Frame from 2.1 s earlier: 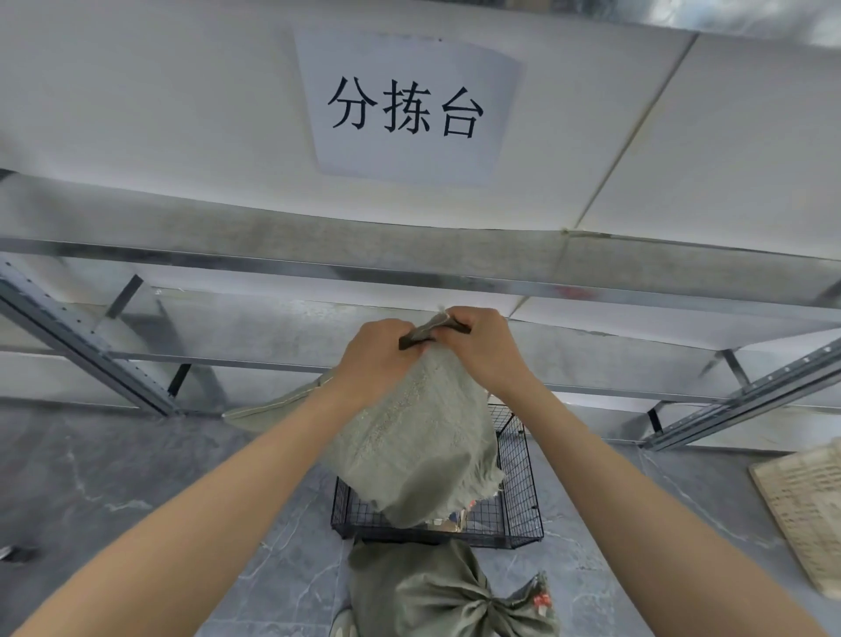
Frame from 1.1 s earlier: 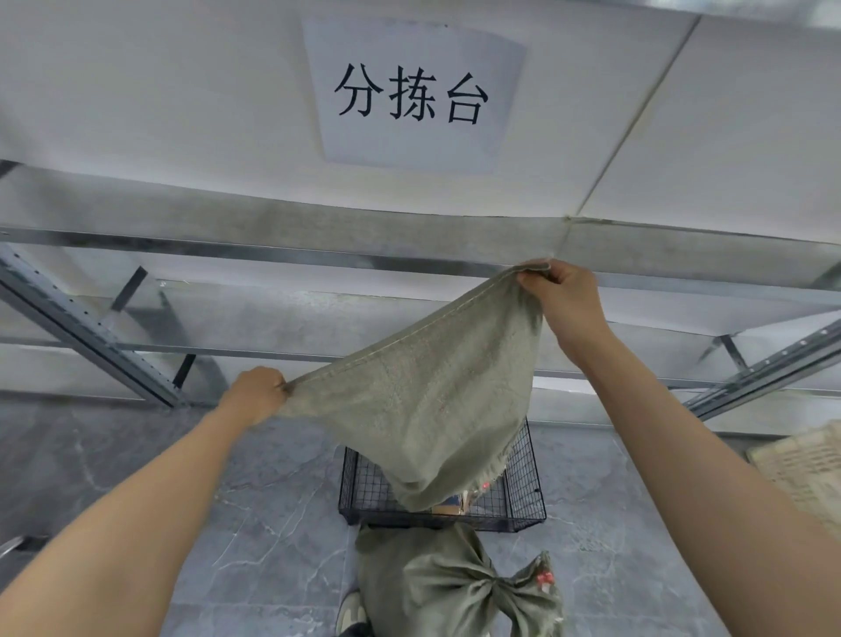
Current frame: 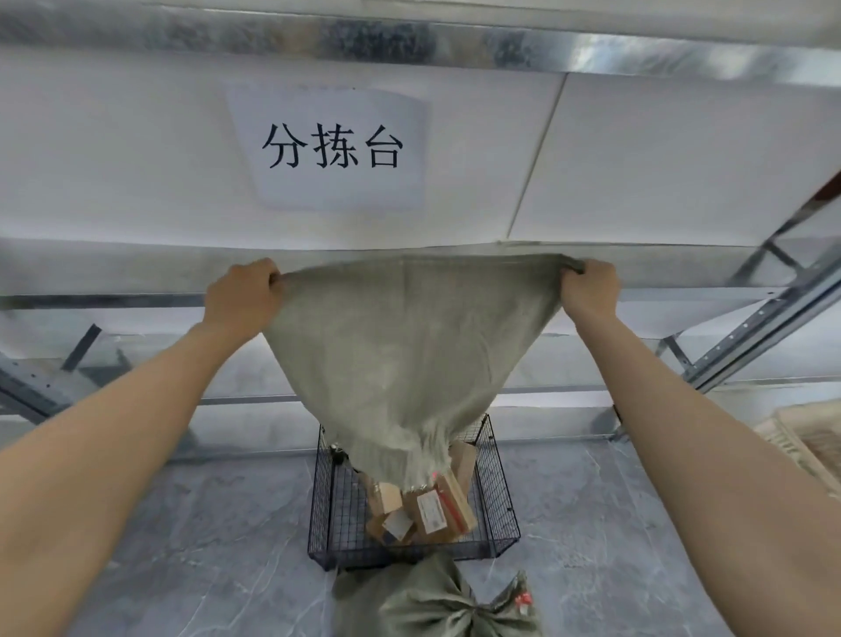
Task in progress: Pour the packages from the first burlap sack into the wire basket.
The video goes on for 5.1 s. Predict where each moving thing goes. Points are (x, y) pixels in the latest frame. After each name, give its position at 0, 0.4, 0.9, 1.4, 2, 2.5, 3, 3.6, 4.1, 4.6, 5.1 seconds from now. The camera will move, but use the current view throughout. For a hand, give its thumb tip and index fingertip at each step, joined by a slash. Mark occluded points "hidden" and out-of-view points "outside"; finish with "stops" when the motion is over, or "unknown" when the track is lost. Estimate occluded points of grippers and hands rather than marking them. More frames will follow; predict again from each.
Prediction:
green woven burlap sack: (407, 355) (406, 354) (397, 342) (384, 365) (386, 418) (453, 398) (487, 370) (463, 381) (386, 367) (376, 379) (381, 398)
left hand: (271, 267)/(269, 273) (254, 297)/(251, 315) (257, 252)/(252, 255) (346, 291)/(340, 309) (397, 258)/(420, 289) (331, 261)/(313, 237) (378, 263)/(384, 228) (373, 254)/(385, 248) (335, 244)/(346, 242) (290, 256)/(321, 257) (310, 289)/(297, 303)
right hand: (580, 269)/(567, 278) (573, 274)/(566, 289) (588, 268)/(581, 282) (473, 305)/(482, 326) (413, 297)/(409, 298) (515, 250)/(503, 246) (562, 248)/(554, 235) (569, 243)/(555, 233) (506, 303)/(501, 288) (487, 291)/(467, 264) (484, 291)/(472, 291)

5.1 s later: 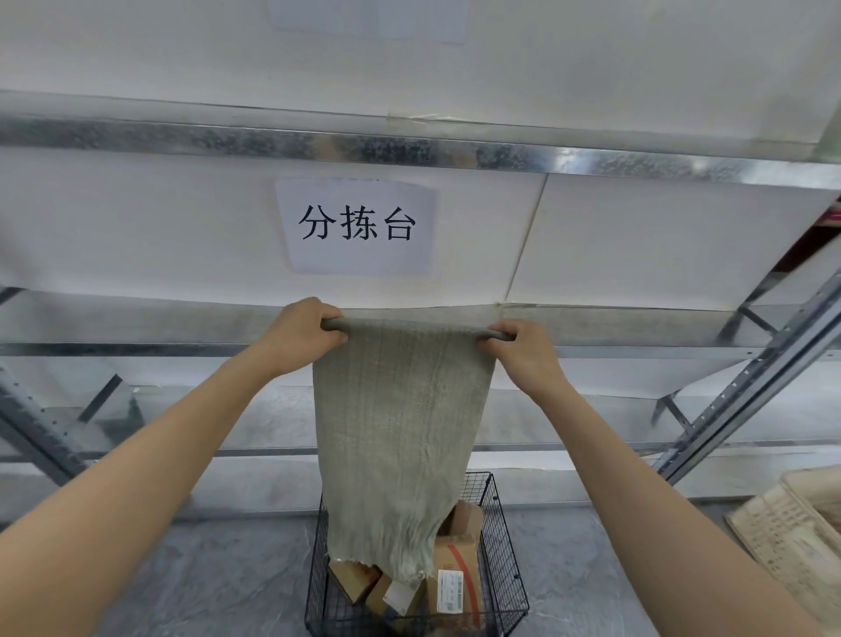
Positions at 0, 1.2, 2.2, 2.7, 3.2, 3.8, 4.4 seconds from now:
green woven burlap sack: (397, 431) (472, 434) (441, 420) (410, 442) (413, 414) (404, 445) (402, 421)
left hand: (340, 335)/(330, 346) (353, 348)/(357, 334) (373, 346)/(381, 325) (348, 342)/(362, 332) (343, 329)/(325, 342) (330, 310)/(345, 303) (331, 337)/(329, 345)
right hand: (485, 340)/(475, 339) (507, 333)/(497, 331) (526, 350)/(504, 316) (493, 368)/(485, 335) (495, 342)/(492, 341) (501, 330)/(483, 316) (489, 348)/(481, 351)

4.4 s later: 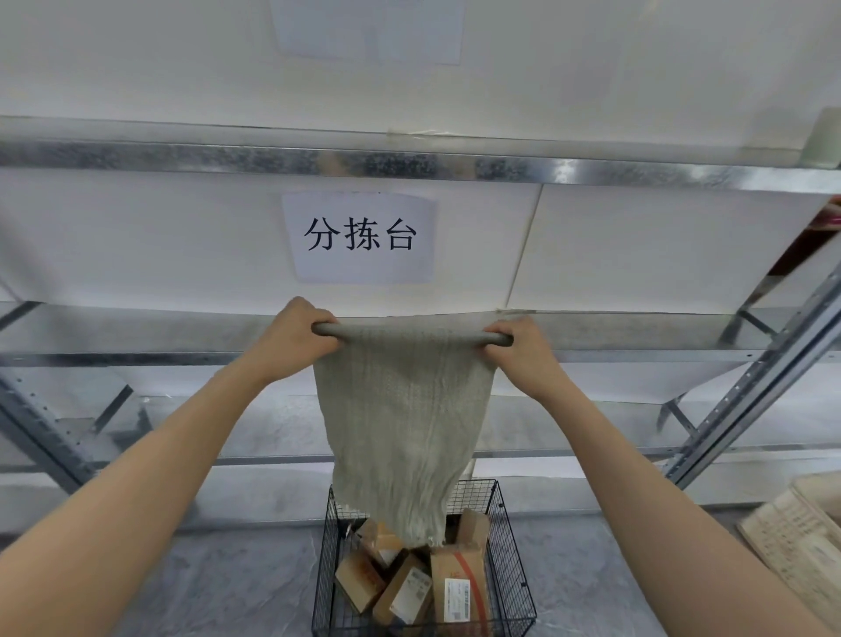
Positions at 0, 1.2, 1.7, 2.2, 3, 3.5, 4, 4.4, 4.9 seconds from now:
green woven burlap sack: (403, 420) (404, 433) (401, 394) (404, 468) (406, 380) (395, 429) (391, 411) (399, 376) (400, 410)
left hand: (336, 340)/(333, 348) (339, 351)/(348, 331) (335, 324)/(333, 326) (309, 325)/(325, 328) (317, 347)/(333, 353) (312, 333)/(312, 317) (330, 340)/(331, 319) (309, 348)/(328, 345) (314, 338)/(320, 332)
right hand: (486, 350)/(478, 352) (482, 351)/(474, 334) (490, 334)/(487, 337) (502, 337)/(503, 319) (489, 362)/(480, 349) (485, 337)/(490, 326) (482, 349)/(465, 321) (493, 357)/(479, 346) (494, 344)/(496, 333)

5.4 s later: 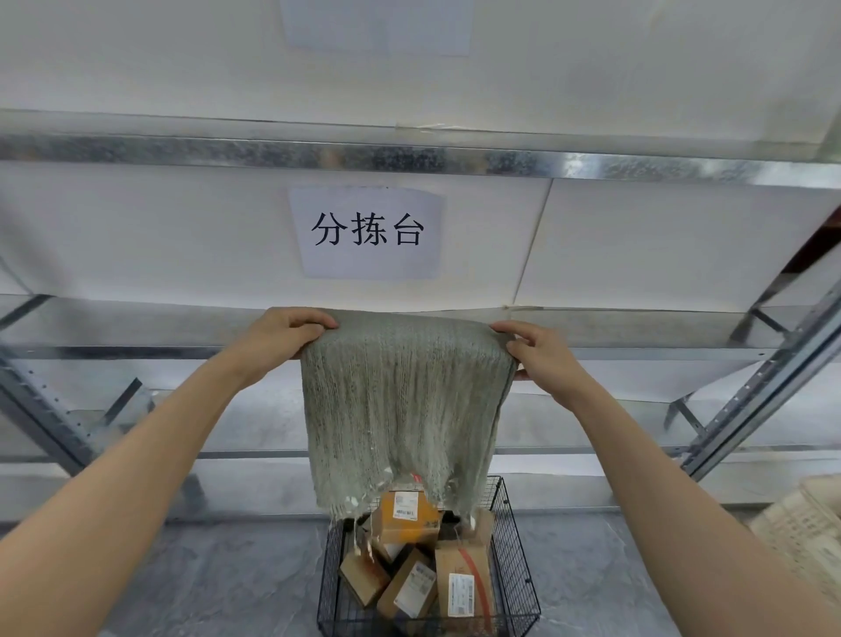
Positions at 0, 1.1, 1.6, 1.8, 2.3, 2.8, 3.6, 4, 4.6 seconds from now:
green woven burlap sack: (405, 405) (414, 394) (409, 386) (411, 365) (409, 359) (406, 346) (353, 388) (199, 431) outside
left hand: (323, 328)/(335, 327) (323, 332)/(322, 313) (359, 366)/(348, 324) (328, 360)/(342, 336) (319, 342)/(311, 324) (303, 322)/(309, 301) (262, 405)/(254, 369) (74, 465)/(56, 423) outside
right hand: (507, 344)/(488, 326) (508, 353)/(502, 326) (469, 383)/(477, 342) (498, 372)/(486, 357) (502, 342)/(506, 317) (505, 343)/(490, 326) (436, 381)/(424, 339) (320, 410)/(303, 359) outside

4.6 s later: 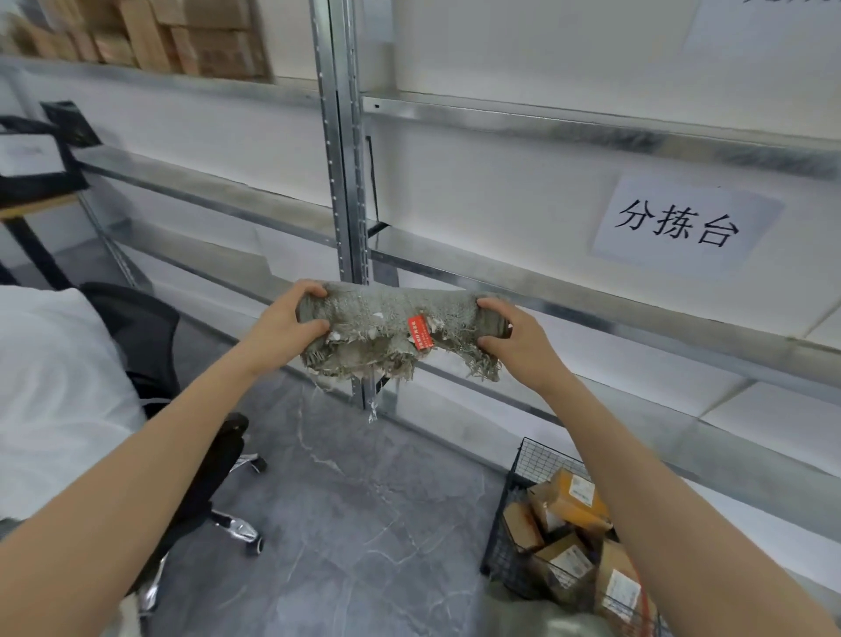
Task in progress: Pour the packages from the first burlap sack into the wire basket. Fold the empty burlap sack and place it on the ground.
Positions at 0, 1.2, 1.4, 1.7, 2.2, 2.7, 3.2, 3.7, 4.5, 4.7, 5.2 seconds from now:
green woven burlap sack: (401, 326) (339, 278) (339, 299) (336, 334) (342, 401) (349, 439) (352, 417) (352, 417) (352, 417) (352, 417) hidden
left hand: (326, 320)/(329, 295) (290, 281)/(290, 267) (293, 299)/(296, 291) (293, 340)/(297, 331) (309, 408)/(308, 401) (320, 446)/(320, 439) (326, 434)/(326, 432) (334, 369)/(335, 373) (393, 291)/(393, 291) (423, 286)/(427, 286) (560, 337)/(566, 330)
right hand: (480, 341)/(475, 302) (391, 284)/(386, 271) (392, 307)/(384, 293) (383, 344)/(378, 332) (381, 408)/(379, 398) (383, 440)/(379, 433) (381, 424)/(379, 419) (378, 367)/(378, 363) (437, 304)/(443, 300) (473, 310)/(479, 308) (659, 414)/(671, 406)

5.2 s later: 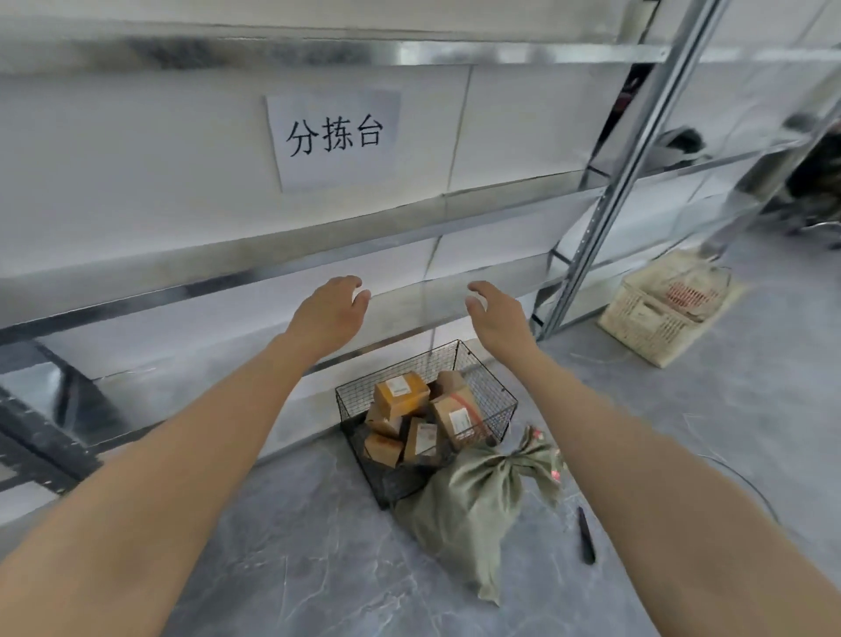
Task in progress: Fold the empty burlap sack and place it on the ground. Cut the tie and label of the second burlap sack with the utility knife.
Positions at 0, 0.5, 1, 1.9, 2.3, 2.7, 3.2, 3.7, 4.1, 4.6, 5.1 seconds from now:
left hand: (365, 287)/(358, 277) (635, 308)/(614, 303) outside/(818, 327) outside outside (782, 384)/(766, 392) (707, 443)/(698, 458) (612, 511)/(610, 522) (564, 538)/(561, 544) (555, 537)/(549, 535) (559, 527)/(551, 520)
right hand: (471, 298)/(468, 286) (777, 352)/(764, 331) outside outside outside outside (780, 459)/(762, 453) (662, 511)/(653, 507) (604, 538)/(604, 536) (588, 539)/(594, 535) (596, 526)/(598, 524)

